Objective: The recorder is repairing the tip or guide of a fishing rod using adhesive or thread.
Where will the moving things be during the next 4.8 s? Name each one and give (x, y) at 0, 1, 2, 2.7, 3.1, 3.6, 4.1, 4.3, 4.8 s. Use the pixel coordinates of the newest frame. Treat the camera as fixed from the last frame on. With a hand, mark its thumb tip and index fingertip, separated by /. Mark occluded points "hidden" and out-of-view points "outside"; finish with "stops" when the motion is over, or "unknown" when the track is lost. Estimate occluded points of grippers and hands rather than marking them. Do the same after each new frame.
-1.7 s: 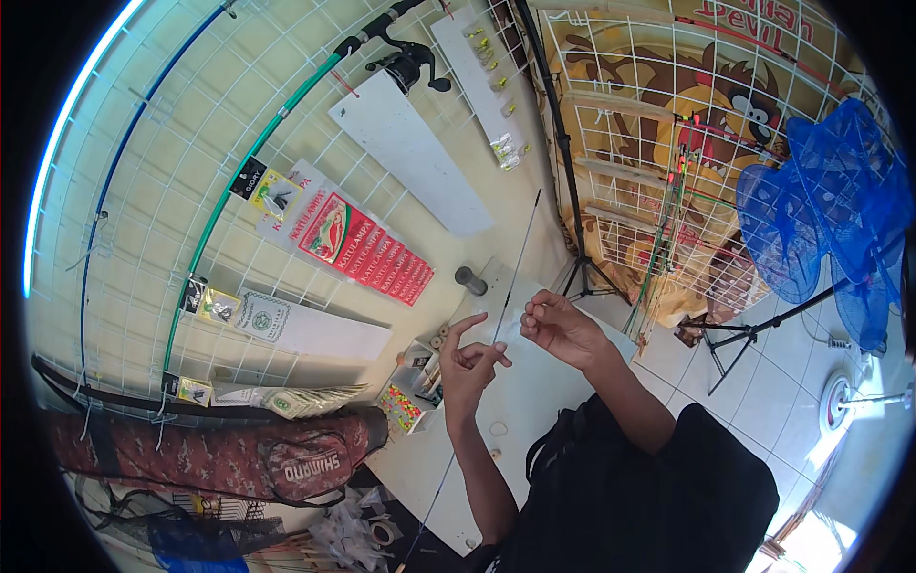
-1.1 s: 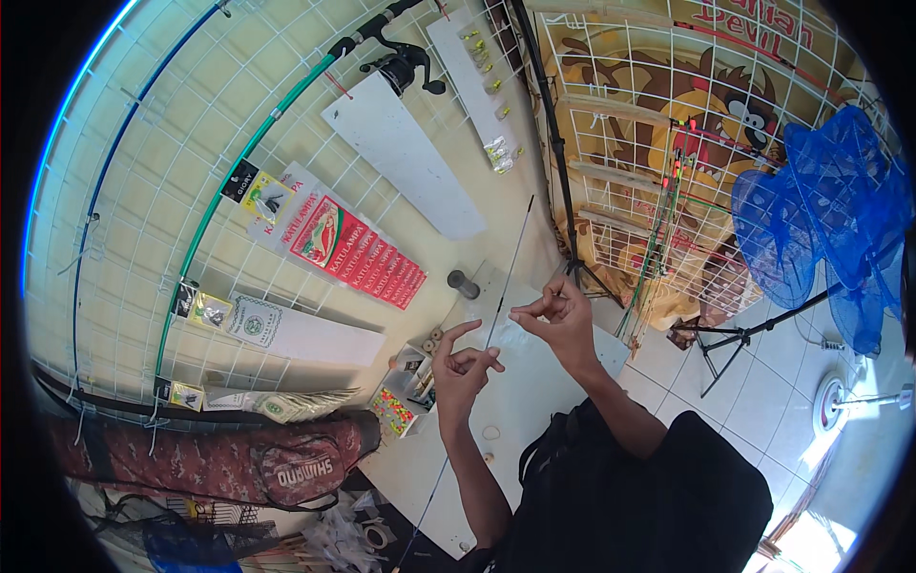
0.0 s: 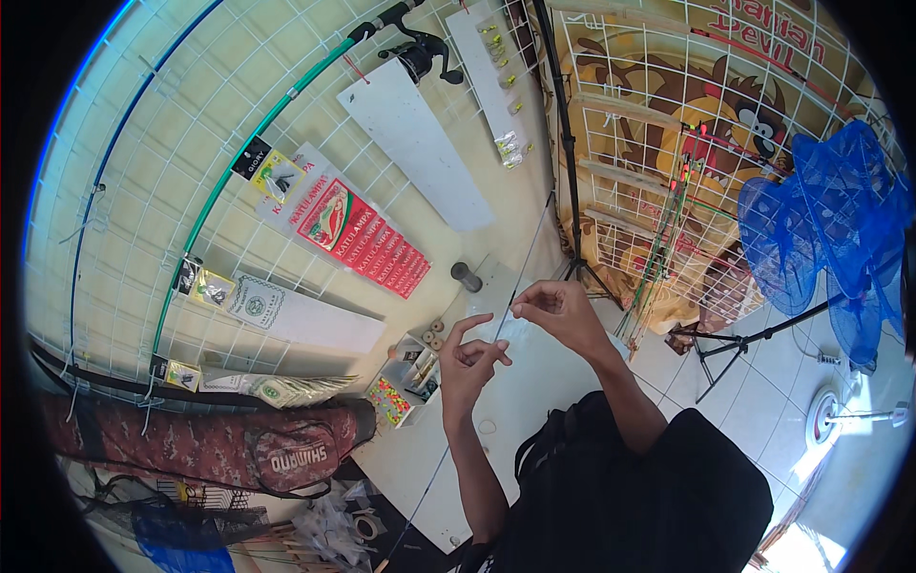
left hand: (504, 342)/(489, 317) (504, 344)/(489, 318) (507, 342)/(491, 319) (506, 345)/(499, 328) (507, 344)/(505, 338) stops
right hand: (516, 310)/(516, 308) (515, 313)/(514, 311) (515, 308)/(510, 304) (538, 276)/(533, 276) (556, 226)/(554, 218) (556, 211)/(578, 205) (559, 211)/(574, 205) (559, 215)/(560, 209) (563, 226)/(562, 217)

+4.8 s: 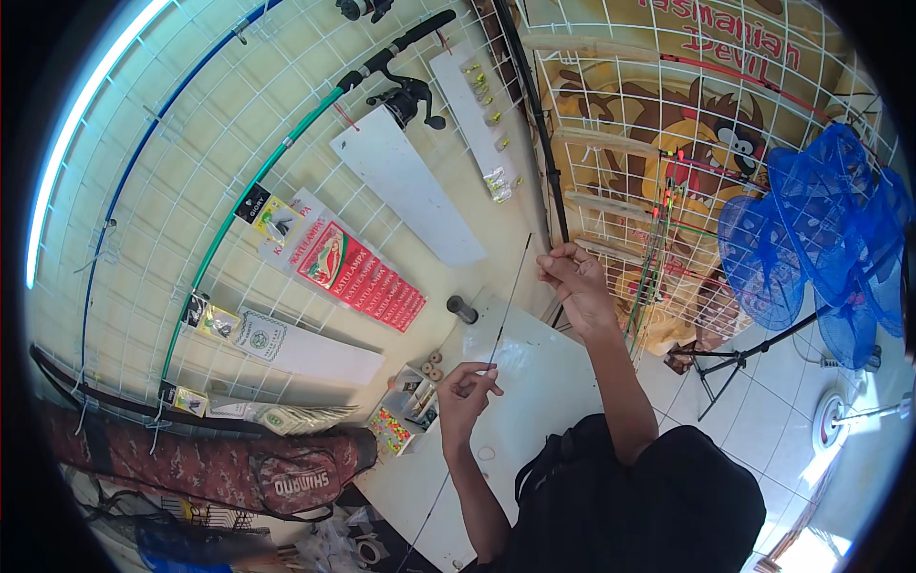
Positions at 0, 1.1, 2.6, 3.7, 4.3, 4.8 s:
right hand: (547, 260)/(546, 251) (536, 254)/(543, 243) (541, 248)/(564, 248) (537, 244)/(525, 232) (536, 241)/(536, 234) (555, 209)/(554, 208)

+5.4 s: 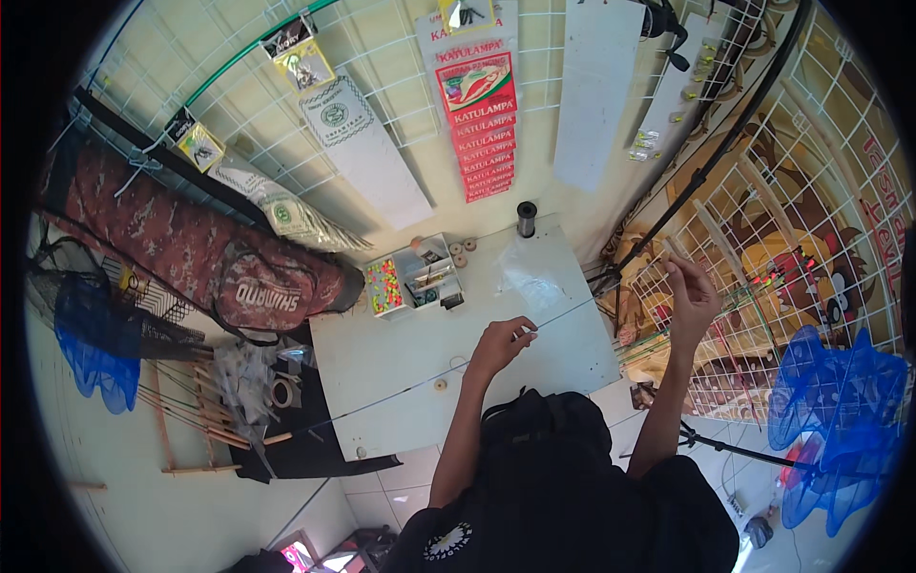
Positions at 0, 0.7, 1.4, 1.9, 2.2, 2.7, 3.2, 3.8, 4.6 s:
left hand: (534, 336)/(534, 331) (508, 340)/(512, 334) (508, 358)/(509, 351) (527, 341)/(531, 337) (537, 354)/(539, 353) (536, 348)/(534, 347) (521, 340)/(518, 336) (377, 313)/(376, 309) (377, 304)/(375, 296)
right hand: (670, 267)/(673, 256) (600, 305)/(602, 304) (619, 272)/(628, 263) (545, 347)/(553, 336) (541, 356)/(552, 347) (543, 351)/(544, 343) (536, 345)/(539, 341) stops

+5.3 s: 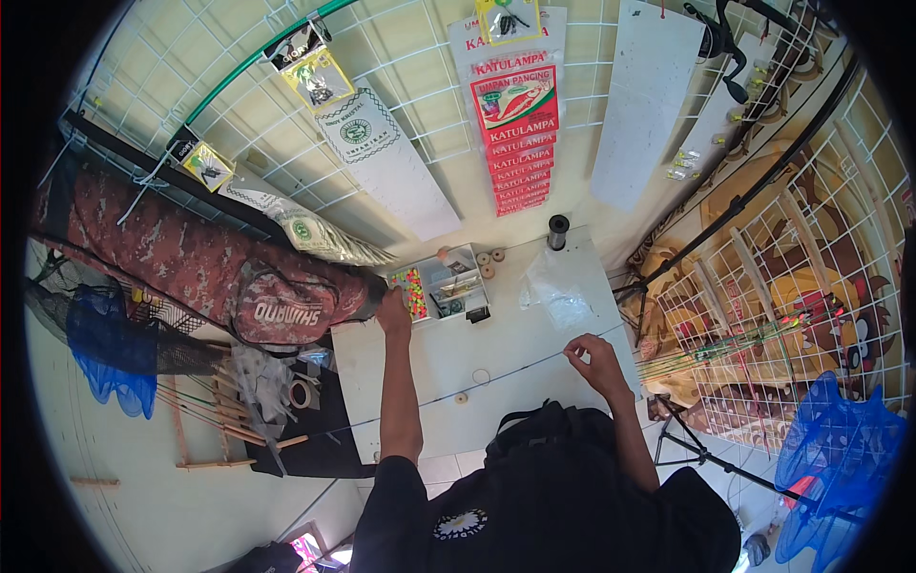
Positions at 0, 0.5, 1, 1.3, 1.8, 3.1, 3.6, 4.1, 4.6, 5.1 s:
small yellow bead float: hidden hidden hidden (446, 322) (549, 366) (611, 338) (608, 340) (609, 340) (611, 343) (614, 347)
left hand: (398, 304)/(398, 290) (397, 302)/(396, 293) (391, 297)/(390, 296) (441, 317)/(440, 314) (545, 366)/(544, 361) (600, 334)/(603, 334) (600, 338)/(603, 336) (600, 335)/(603, 335) (610, 346)/(607, 329) (614, 346)/(613, 343)
right hand: (568, 354)/(570, 351) (573, 359)/(575, 355) (585, 379)/(588, 375) (580, 377)/(581, 374) (578, 381)/(580, 377) (621, 347)/(621, 342) stops

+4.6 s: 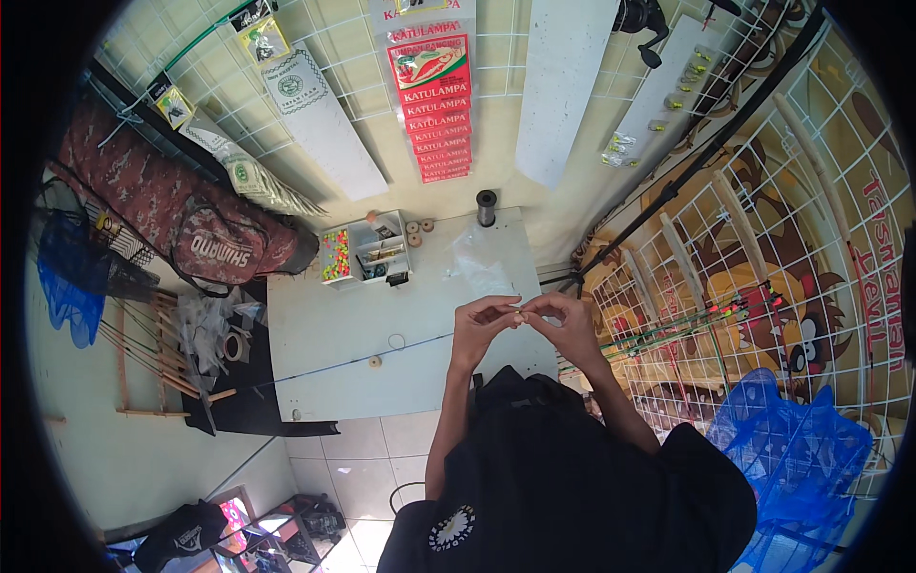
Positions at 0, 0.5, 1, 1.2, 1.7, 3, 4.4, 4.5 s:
small yellow bead float: (520, 312) (523, 318) (518, 314) (518, 309) (536, 301) (530, 329) hidden hidden
left hand: (517, 315)/(517, 298) (522, 316)/(522, 313) (488, 295)/(486, 297) (475, 282)/(484, 285) (516, 274)/(518, 273) (537, 287)/(537, 290) stops
right hand: (528, 316)/(527, 310) (528, 321)/(528, 314) (527, 318)/(525, 311) (528, 314)/(526, 309) (539, 305)/(539, 299) (547, 309)/(547, 302) (551, 305)/(550, 293) (550, 306)/(549, 295)

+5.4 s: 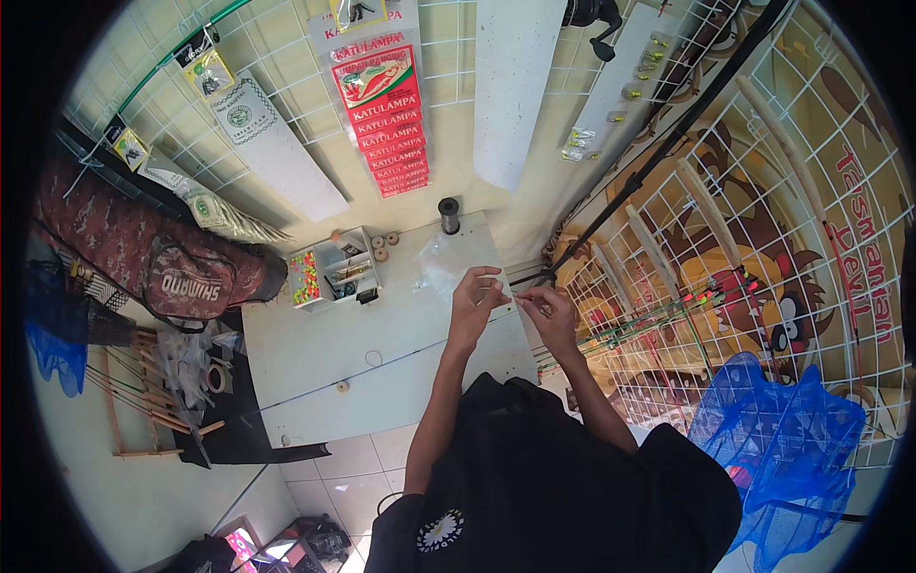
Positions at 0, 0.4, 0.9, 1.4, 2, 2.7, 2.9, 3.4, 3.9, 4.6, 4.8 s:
small yellow bead float: hidden hidden (526, 298) (525, 298) hidden hidden hidden (581, 289) (592, 278) hidden hidden
left hand: (502, 284)/(498, 272) (487, 273)/(482, 261) (478, 273)/(472, 260) (478, 272)/(473, 260) (473, 273)/(469, 259) (499, 303)/(493, 287) (496, 305)/(490, 290) (485, 330)/(481, 316) (487, 329)/(485, 320) stops
right hand: (520, 304)/(521, 295) (527, 299)/(527, 294) (534, 299)/(533, 296) (532, 300)/(528, 294) (530, 300)/(530, 299) (502, 308)/(500, 295) (503, 316)/(502, 312) (580, 277)/(579, 276) (598, 276)/(598, 272) (511, 299)/(509, 296) (508, 302)/(505, 301)

